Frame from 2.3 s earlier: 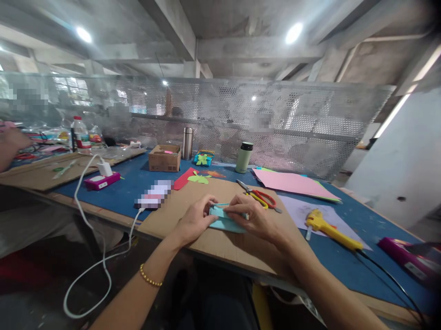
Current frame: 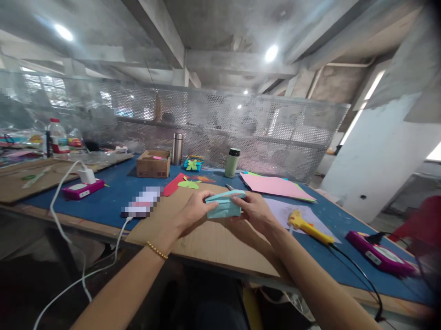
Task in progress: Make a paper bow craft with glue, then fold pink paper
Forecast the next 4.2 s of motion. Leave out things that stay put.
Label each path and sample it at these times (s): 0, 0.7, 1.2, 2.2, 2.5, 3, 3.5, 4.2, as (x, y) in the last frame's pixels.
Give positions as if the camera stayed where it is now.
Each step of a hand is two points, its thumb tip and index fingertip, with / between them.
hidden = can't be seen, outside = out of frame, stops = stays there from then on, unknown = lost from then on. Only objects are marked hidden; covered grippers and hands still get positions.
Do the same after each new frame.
right hand: (230, 198)/(227, 199) (235, 193)/(225, 197) (232, 198)/(226, 198) (234, 195)/(226, 194) (230, 198)/(226, 194) (224, 192)/(219, 196) (215, 191)/(212, 190) (242, 175)/(238, 180)

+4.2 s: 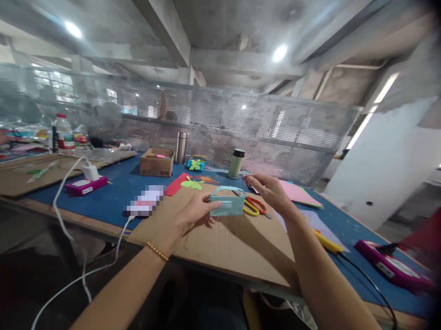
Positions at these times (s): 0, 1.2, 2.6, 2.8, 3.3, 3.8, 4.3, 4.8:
light blue paper craft with handle: (227, 204) (227, 212) (227, 201) (225, 196) (223, 199) (220, 195) stops
left hand: (226, 203)/(223, 202) (227, 208)/(223, 206) (224, 198)/(223, 194) (224, 195)/(222, 189) (220, 193)/(217, 189) (216, 189)/(213, 185) (216, 190)/(213, 187) (213, 199)/(212, 179)
right hand: (248, 177)/(243, 182) (237, 196)/(232, 199) (252, 178)/(244, 178) (239, 189)/(234, 189) (236, 190)/(234, 195) (231, 197)/(227, 196) (230, 197)/(227, 195) (232, 194)/(228, 191)

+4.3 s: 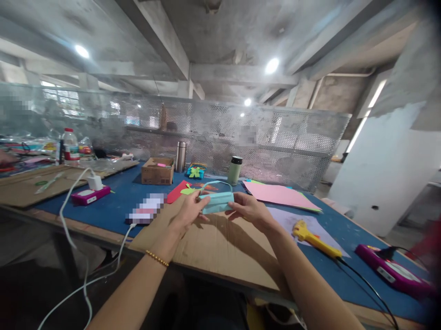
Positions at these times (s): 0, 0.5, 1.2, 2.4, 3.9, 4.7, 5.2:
light blue paper craft with handle: (217, 202) (219, 199) (220, 202) (218, 213) (219, 204) (213, 203) (211, 201)
left hand: (213, 197)/(210, 194) (211, 206)/(210, 186) (204, 207)/(211, 187) (213, 214)/(217, 211) (210, 201)/(209, 183) (208, 193)/(210, 198) (209, 195)/(206, 203)
right hand: (227, 203)/(224, 201) (228, 201)/(225, 197) (232, 198)/(229, 201) (226, 213)/(220, 215) (225, 210)/(223, 205) (224, 206)/(222, 188) (226, 204)/(219, 201)

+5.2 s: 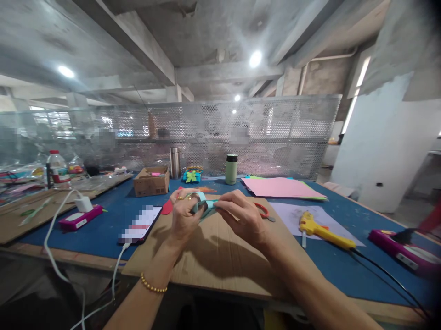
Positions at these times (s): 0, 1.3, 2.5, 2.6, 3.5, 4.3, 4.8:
light blue paper craft with handle: (205, 207) (207, 209) (204, 213) (204, 213) (203, 215) (205, 212) (217, 203)
left hand: (203, 201)/(201, 210) (204, 202)/(211, 204) (211, 206)/(210, 206) (211, 207)/(210, 206) (211, 211)/(211, 206) (201, 204)/(204, 205) (214, 197)/(215, 199)
right hand: (221, 209)/(213, 207) (219, 207)/(209, 202) (211, 217)/(207, 221) (212, 218)/(206, 222) (212, 217)/(206, 223) (213, 212)/(205, 200) (292, 189)/(287, 193)

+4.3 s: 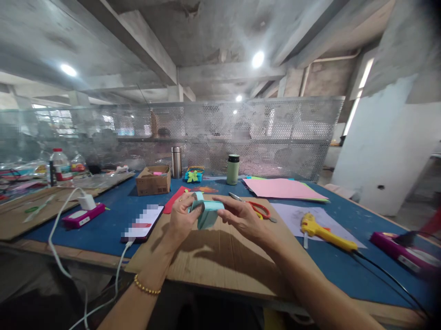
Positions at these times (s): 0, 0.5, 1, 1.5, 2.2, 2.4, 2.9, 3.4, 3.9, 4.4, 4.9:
light blue paper craft with handle: (208, 212) (220, 203) (221, 214) (221, 213) (224, 215) stops
yellow hot glue gun: (325, 235) (325, 235) (324, 234) (311, 219) (259, 220) (257, 221) (253, 225) (252, 225) (256, 224) (266, 222) (291, 227)
left hand: (204, 204)/(206, 204) (217, 197)/(218, 199) (217, 207)/(217, 207) (219, 203)/(212, 212) (222, 212)/(223, 214) (223, 213)/(223, 216) (223, 215)/(222, 220) (224, 214)/(221, 220) (224, 214)/(221, 220) (222, 211)/(217, 216) (222, 210)/(215, 216)
right hand: (217, 212)/(209, 200) (295, 191)/(290, 194) (325, 238)/(326, 233) (310, 221)/(307, 221) (278, 231)/(262, 229) (278, 236)/(271, 245) (270, 236)/(255, 226) (269, 238)/(258, 229) (271, 238)/(263, 232) (283, 236)/(276, 234) unknown

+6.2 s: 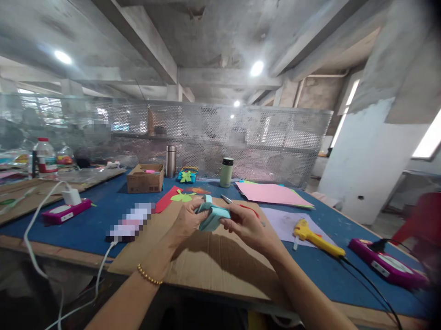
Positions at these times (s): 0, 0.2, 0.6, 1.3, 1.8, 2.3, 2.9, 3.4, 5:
light blue paper craft with handle: (213, 216) (213, 216) (213, 217) (214, 217) (214, 218) (205, 214) (206, 211) (217, 220) (222, 205)
left hand: (214, 210)/(214, 212) (215, 210)/(214, 213) (215, 210)/(211, 215) (213, 211)/(216, 213) (213, 212)/(216, 213) (205, 199)/(202, 200) (214, 213)/(212, 203) (221, 218)/(223, 211) (226, 200)/(222, 198)
right hand: (220, 220)/(217, 215) (220, 220)/(216, 214) (221, 221)/(221, 221) (222, 221)/(222, 221) (221, 222)/(218, 217) (216, 228)/(211, 218) (214, 227)/(213, 202) (229, 205)/(228, 218) (223, 219)/(222, 200)

